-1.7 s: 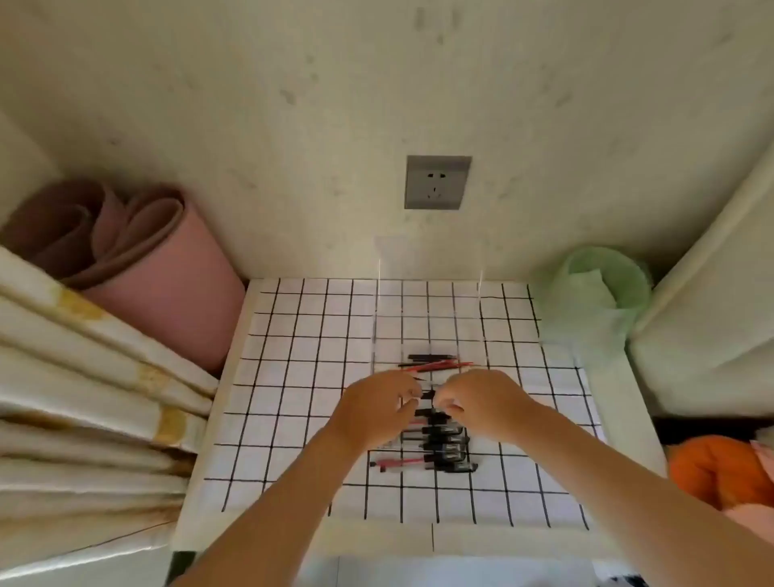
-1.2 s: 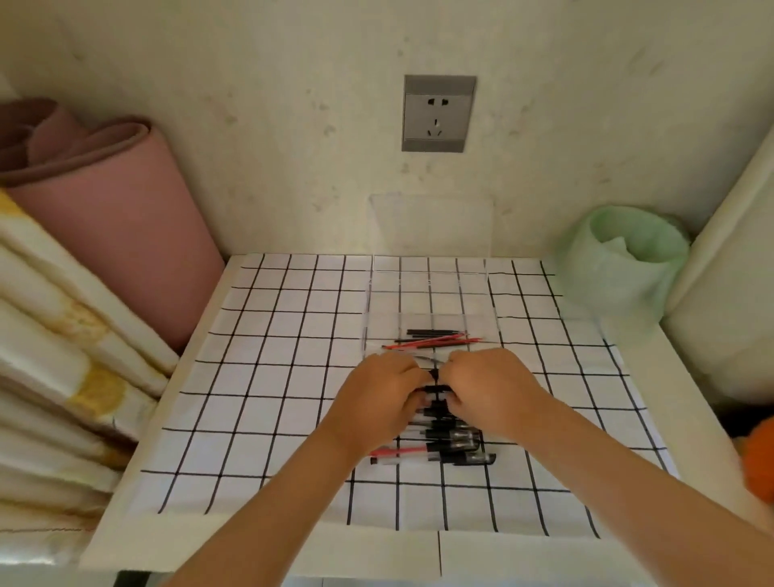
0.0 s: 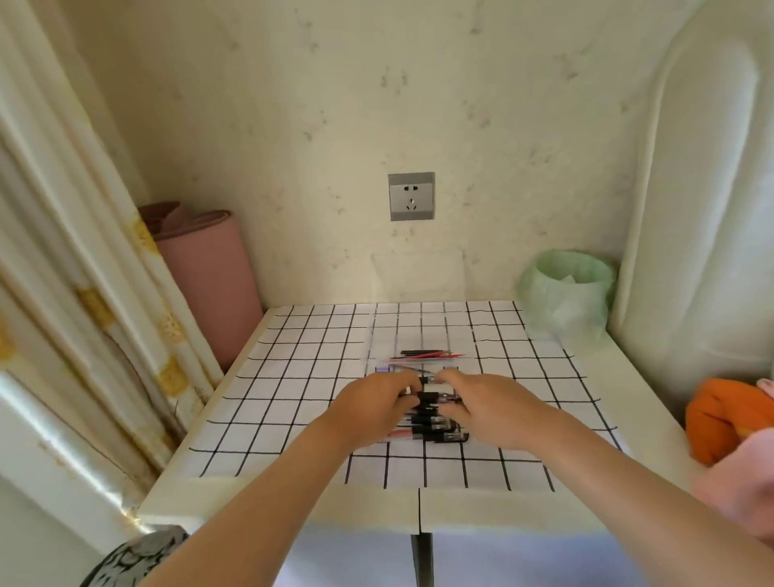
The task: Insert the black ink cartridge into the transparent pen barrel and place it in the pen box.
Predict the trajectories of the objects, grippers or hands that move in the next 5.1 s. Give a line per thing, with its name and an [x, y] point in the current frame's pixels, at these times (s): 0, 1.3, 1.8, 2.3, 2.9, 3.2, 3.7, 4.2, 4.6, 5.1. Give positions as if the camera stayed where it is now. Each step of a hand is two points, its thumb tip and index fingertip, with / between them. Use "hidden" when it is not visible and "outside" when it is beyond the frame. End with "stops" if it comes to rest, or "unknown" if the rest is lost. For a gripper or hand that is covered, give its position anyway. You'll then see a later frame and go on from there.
transparent pen barrel with black grip: [420, 397] [410, 366] [396, 360] [377, 354] [391, 374] [401, 378] [395, 383] [358, 364] [348, 340] [378, 364]
black ink cartridge: hidden hidden hidden hidden hidden hidden hidden [404, 377] [428, 361] [415, 368]
left hand: [416, 393]/[418, 393] [417, 372]/[417, 360] [385, 366]/[388, 357] [370, 353]/[370, 356] [391, 378]/[392, 377] [399, 371]/[394, 383] [399, 374]/[391, 390] [377, 366]/[374, 375] [360, 341]/[365, 334] [389, 367]/[393, 361]
right hand: [440, 402]/[435, 381] [432, 367]/[432, 373] [415, 360]/[421, 357] [394, 356]/[400, 353] [404, 377]/[410, 375] [413, 381]/[419, 381] [402, 381]/[409, 384] [418, 371]/[420, 377] [440, 358]/[441, 362] [417, 362]/[419, 364]

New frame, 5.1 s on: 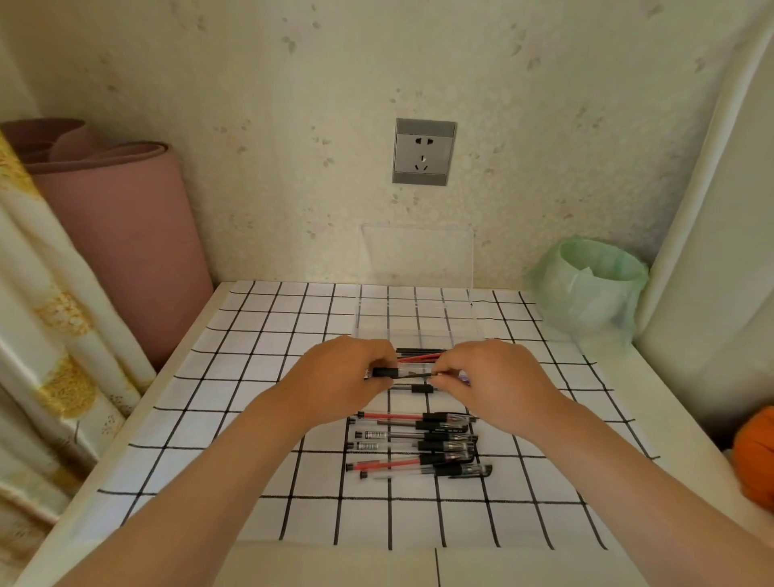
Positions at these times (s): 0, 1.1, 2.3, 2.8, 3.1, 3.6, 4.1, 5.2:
transparent pen barrel with black grip: [377, 373] [376, 362] [354, 351] [351, 344] [368, 357] [369, 363] [383, 365] [396, 374]
black ink cartridge: [420, 375] [409, 408] stops
black ink cartridge: hidden hidden hidden [426, 349] [427, 358] [422, 361] [423, 367] [420, 374]
left hand: [392, 377]/[397, 369] [387, 362]/[388, 365] [356, 349]/[364, 346] [359, 340]/[369, 342] [384, 353]/[398, 355] [388, 358]/[405, 368] [400, 368]/[415, 369] [410, 378]/[423, 364]
right hand: [431, 374]/[430, 374] [469, 398]/[467, 392] [418, 343]/[421, 350] [425, 348]/[413, 345] [438, 356]/[425, 354] [441, 360]/[428, 358] [414, 376]/[408, 360] [437, 376]/[426, 366]

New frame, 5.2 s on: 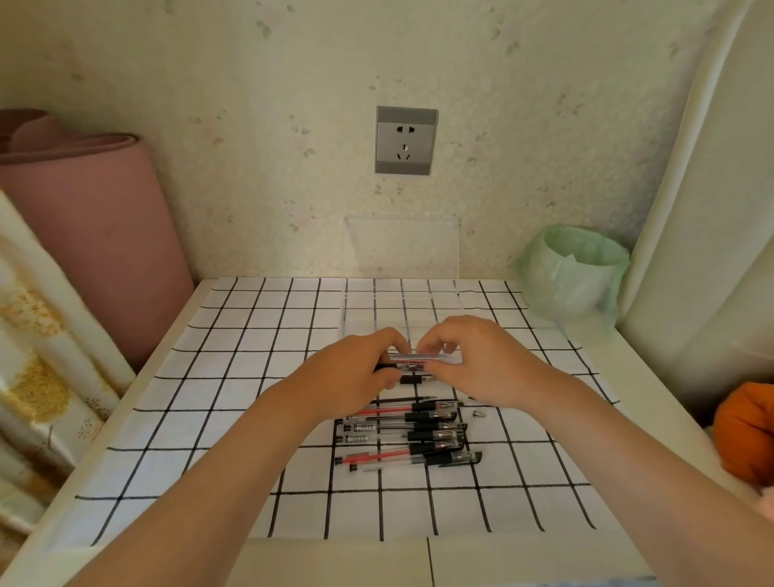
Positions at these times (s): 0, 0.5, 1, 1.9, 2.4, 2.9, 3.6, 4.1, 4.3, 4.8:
transparent pen barrel with black grip: [383, 366] [396, 377] [393, 374] [386, 369] [390, 368] [379, 355] [402, 358] [398, 362] [397, 371] [387, 362]
clear pen cap with black clip: [485, 401] [485, 401] [485, 401] [485, 401] [485, 401] [485, 401] [485, 401] [485, 401] [479, 399] [430, 369]
small silver pen tip: [479, 414] [478, 412] [434, 378] [406, 368] [408, 368] [406, 355] [428, 359] hidden hidden hidden
left hand: [398, 369]/[411, 354] [409, 379]/[423, 375] [407, 376]/[417, 369] [403, 377]/[404, 377] [402, 377]/[398, 370] [401, 359]/[400, 358] [415, 362]/[417, 361] [409, 364]/[413, 364] [405, 372]/[411, 371] [398, 368]/[404, 365]
right hand: [424, 365]/[414, 356] [475, 414]/[473, 402] [440, 377]/[437, 374] [404, 371]/[402, 363] [406, 365]/[408, 376] [409, 352]/[411, 357] [425, 367]/[428, 365] [469, 361]/[460, 363] [483, 403]/[478, 391] [431, 385]/[430, 368]

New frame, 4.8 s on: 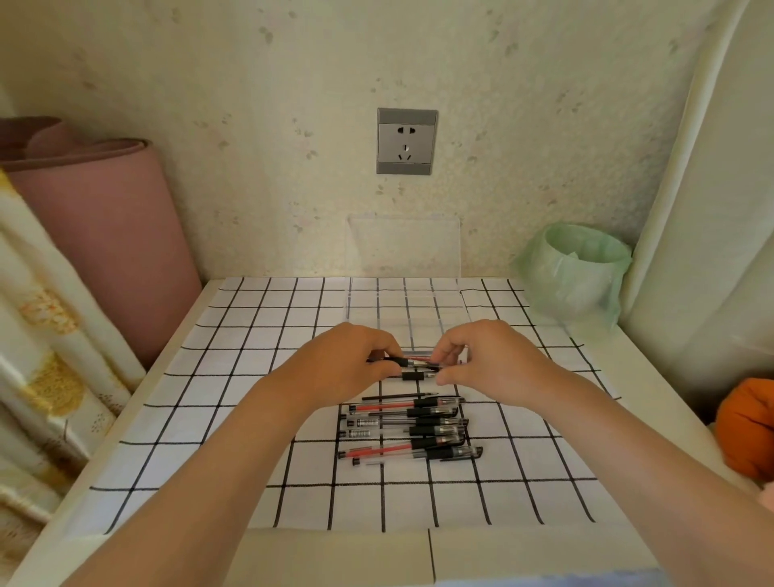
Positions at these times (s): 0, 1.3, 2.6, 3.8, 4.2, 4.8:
transparent pen barrel with black grip: [389, 358] [387, 358] [377, 324] [389, 322] stops
left hand: [400, 364]/[406, 362] [382, 359]/[392, 362] [366, 335]/[346, 311] [393, 377]/[403, 363] [393, 362]/[397, 369] [401, 382]/[397, 395]
right hand: [432, 381]/[431, 364] [405, 357]/[396, 370] [405, 318]/[413, 336] [426, 370]/[423, 365] [412, 370]/[410, 367] [409, 379]/[415, 391]

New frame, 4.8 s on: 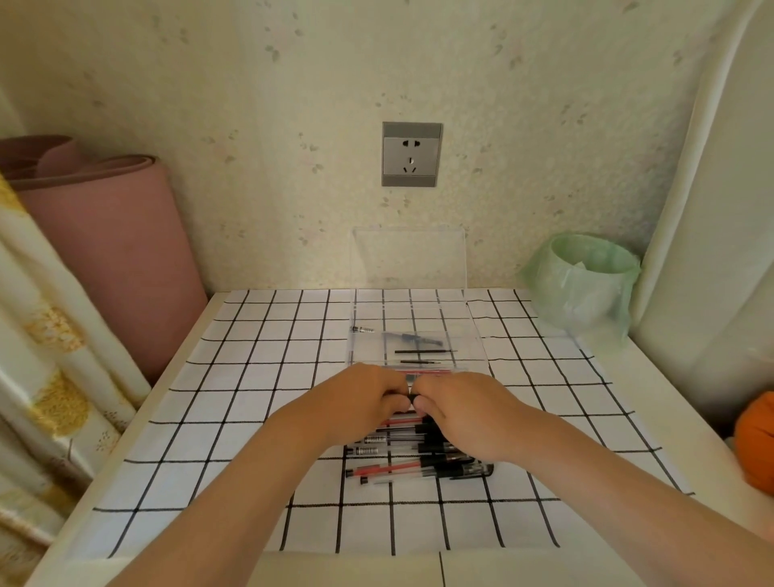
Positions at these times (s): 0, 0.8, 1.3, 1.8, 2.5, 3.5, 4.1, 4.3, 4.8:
transparent pen barrel with black grip: [405, 395] [406, 389] [384, 374] [392, 381] [386, 366] [389, 365] [386, 367] [392, 370] [357, 369]
left hand: [408, 397]/[404, 410] [410, 390]/[408, 401] [380, 372]/[390, 370] [393, 380]/[404, 377] [383, 365]/[391, 370] [384, 359]/[392, 369] [393, 375]/[395, 364] [384, 360]/[384, 380] [352, 369]/[359, 372]
right hand: [417, 394]/[423, 406] [417, 391]/[413, 390] [467, 398]/[451, 385] [438, 375]/[425, 367] [397, 374]/[404, 363] [404, 367]/[401, 361] [406, 370]/[411, 360] [406, 371]/[411, 362] [421, 370]/[422, 368]

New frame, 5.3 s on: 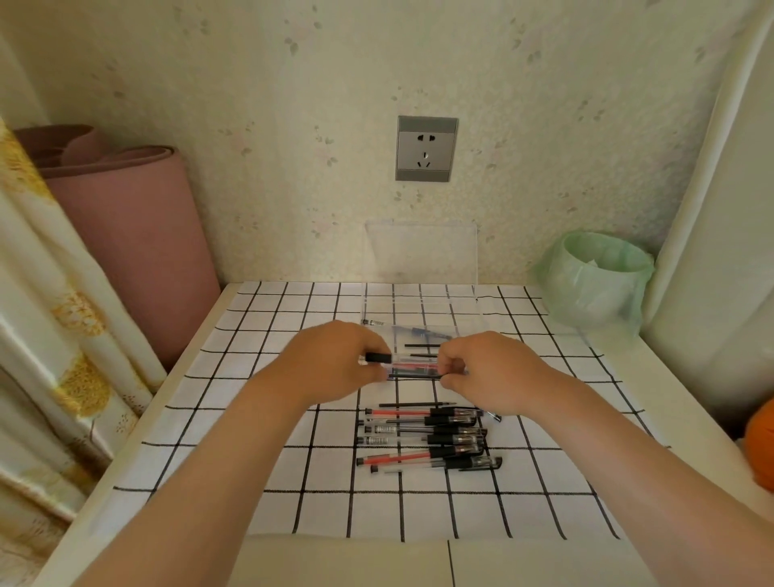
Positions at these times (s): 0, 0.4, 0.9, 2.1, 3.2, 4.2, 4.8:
transparent pen barrel with black grip: [371, 357] [379, 367] [390, 388] [361, 340] [352, 335] [358, 350] [378, 358]
black ink cartridge: [415, 376] [409, 383] [413, 404] stops
black ink cartridge: hidden hidden hidden hidden [405, 333] [413, 352] [416, 360]
left hand: [389, 368]/[393, 360] [387, 372]/[389, 372] [395, 390]/[399, 387] [360, 340]/[370, 338] [361, 333]/[368, 333] [370, 350]/[390, 353] [395, 361]/[418, 354]
right hand: [442, 376]/[442, 379] [454, 381]/[451, 376] [489, 392]/[483, 390] [405, 370]/[409, 360] [426, 337]/[419, 336] [442, 354]/[431, 352] [437, 365]/[429, 361]

